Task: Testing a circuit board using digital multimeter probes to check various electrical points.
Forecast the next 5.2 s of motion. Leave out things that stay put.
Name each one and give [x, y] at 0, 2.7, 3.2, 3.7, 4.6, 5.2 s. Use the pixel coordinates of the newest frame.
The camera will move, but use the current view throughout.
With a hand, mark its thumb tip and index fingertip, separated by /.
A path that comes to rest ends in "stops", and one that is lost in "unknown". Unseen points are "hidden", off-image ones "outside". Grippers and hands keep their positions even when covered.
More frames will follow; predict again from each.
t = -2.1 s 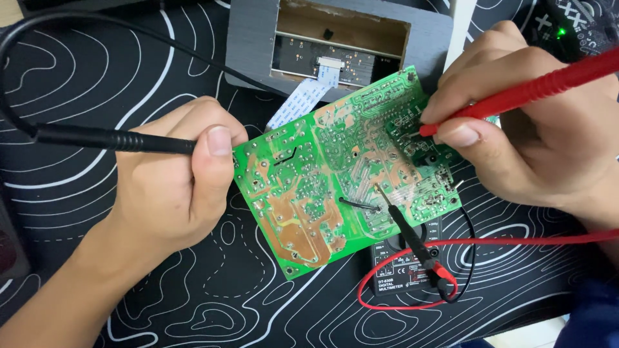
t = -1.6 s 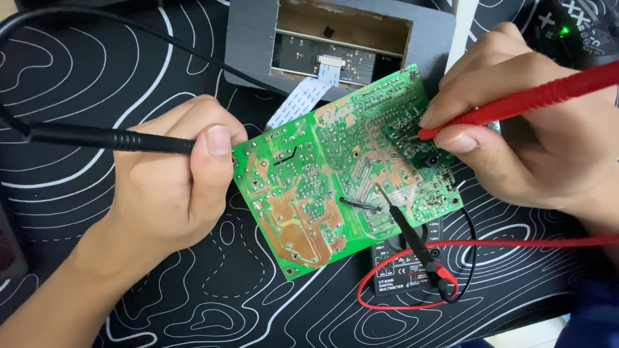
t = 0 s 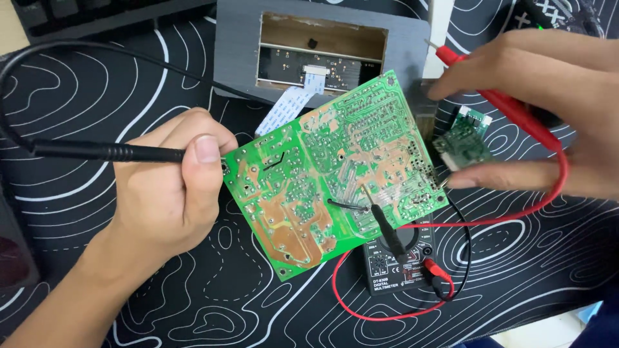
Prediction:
red multimeter probe: hidden hidden [457, 181] [460, 183] [464, 119] [438, 118]
black multimeter probe: [118, 152] [103, 150] [100, 149] [97, 145] [116, 147] [137, 145]
left hand: [205, 139]/[224, 163] [197, 135]/[219, 160] [196, 134]/[216, 160] [194, 132]/[214, 159] [198, 136]/[219, 160] [202, 141]/[222, 162]

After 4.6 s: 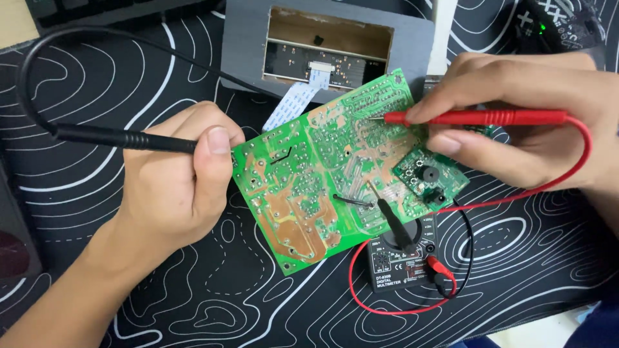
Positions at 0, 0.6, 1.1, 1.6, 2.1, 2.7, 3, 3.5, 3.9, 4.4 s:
red multimeter probe: [474, 118] [449, 117] [468, 81] [464, 89] [464, 89] [478, 81] [480, 78] [464, 79] [483, 61] [497, 49]
black multimeter probe: [133, 140] [153, 139] [154, 127] [174, 141] [186, 161] [185, 167] [178, 153] [177, 153] [163, 132] [176, 154]
left hand: [213, 131]/[230, 155] [218, 135]/[234, 158] [216, 132]/[229, 157] [224, 134]/[232, 153] [225, 139]/[231, 153] [227, 138]/[229, 155] [224, 138]/[229, 154] [224, 138]/[230, 152] [218, 132]/[233, 149] [226, 139]/[230, 153]
right hand: [429, 143]/[414, 118] [428, 122]/[397, 115] [445, 87]/[416, 89] [438, 96]/[412, 94] [437, 97]/[409, 100] [450, 84]/[425, 87] [444, 83]/[427, 81] [433, 84]/[412, 83] [455, 64]/[436, 65] [467, 52]/[445, 57]

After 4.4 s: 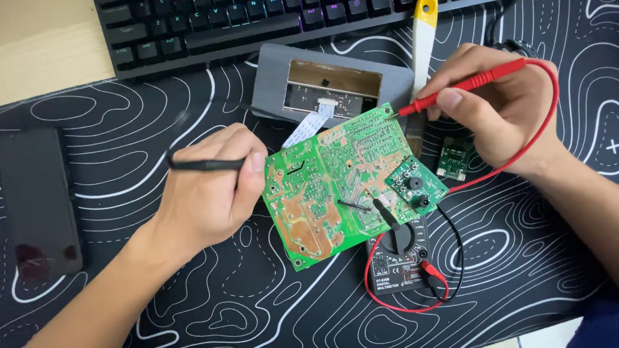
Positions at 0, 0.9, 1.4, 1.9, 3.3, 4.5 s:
red multimeter probe: [461, 88] [453, 90] [454, 90] [454, 91] [435, 119] [447, 141]
black multimeter probe: [213, 165] [207, 157] [207, 150] [206, 148] [204, 143] [204, 144]
right hand: [439, 90]/[424, 94] [435, 93]/[419, 99] [435, 91]/[420, 100] [435, 93]/[419, 101] [412, 122]/[400, 114] [422, 139]/[408, 144]

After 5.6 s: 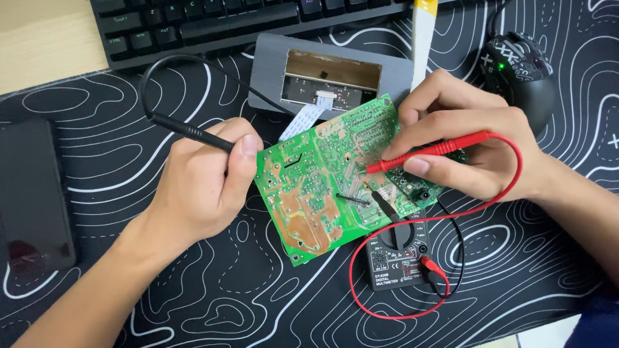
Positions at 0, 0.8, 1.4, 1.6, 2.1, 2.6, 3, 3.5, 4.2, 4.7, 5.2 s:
red multimeter probe: [427, 152] [422, 132] [427, 130] [431, 129] [433, 129] [430, 132] [432, 130] [426, 140] [440, 135] [445, 125] [452, 119]
black multimeter probe: [198, 134] [198, 136] [196, 136] [196, 135] [193, 135] [192, 135] [193, 134] [192, 134] [189, 135] [186, 136] [184, 136]
right hand: [407, 157]/[389, 153] [403, 140]/[386, 121] [407, 135]/[391, 119] [409, 132]/[399, 116] [409, 131]/[397, 115] [407, 135]/[393, 118] [409, 132]/[398, 114] [407, 139]/[389, 122] [417, 136]/[400, 121] [418, 126]/[405, 114] [426, 118]/[413, 108]

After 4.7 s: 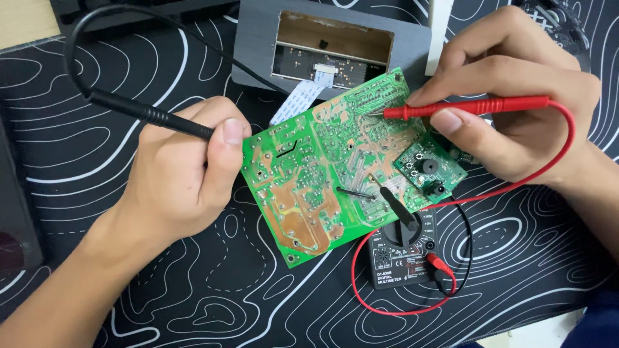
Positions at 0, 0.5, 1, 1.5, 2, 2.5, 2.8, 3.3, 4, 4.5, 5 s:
red multimeter probe: [465, 107] [474, 100] [492, 82] [488, 77] [493, 69] [503, 58] [496, 70] [463, 97] [466, 86] [480, 75] [488, 67]
black multimeter probe: [160, 118] [156, 118] [154, 119] [151, 119] [149, 120] [149, 120] [147, 120] stops
right hand: [434, 108]/[418, 93] [444, 98]/[427, 86] [463, 77]/[444, 74] [457, 75]/[441, 73] [465, 65]/[443, 68] [477, 54]/[451, 62] [465, 64]/[445, 71] [430, 101]/[414, 90] [437, 86]/[421, 86] [450, 71]/[432, 80] [461, 64]/[437, 73]

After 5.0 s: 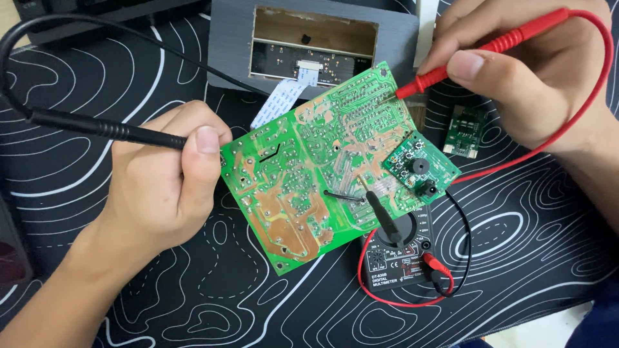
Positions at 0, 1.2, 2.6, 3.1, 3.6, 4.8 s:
red multimeter probe: [481, 54] [481, 57] [481, 58] [463, 71] [453, 82] [449, 94]
black multimeter probe: [117, 131] [148, 188] [147, 87] [138, 92] [134, 91] [238, 92]
left hand: [204, 131]/[222, 151] [216, 151]/[219, 157] [218, 120]/[171, 185] [216, 124]/[194, 198] [216, 122]/[201, 193] [212, 159]/[209, 180]
right hand: [451, 52]/[427, 63] [451, 60]/[430, 66] [453, 61]/[431, 68] [434, 72]/[415, 75] [421, 86]/[404, 76] [415, 97]/[402, 85]

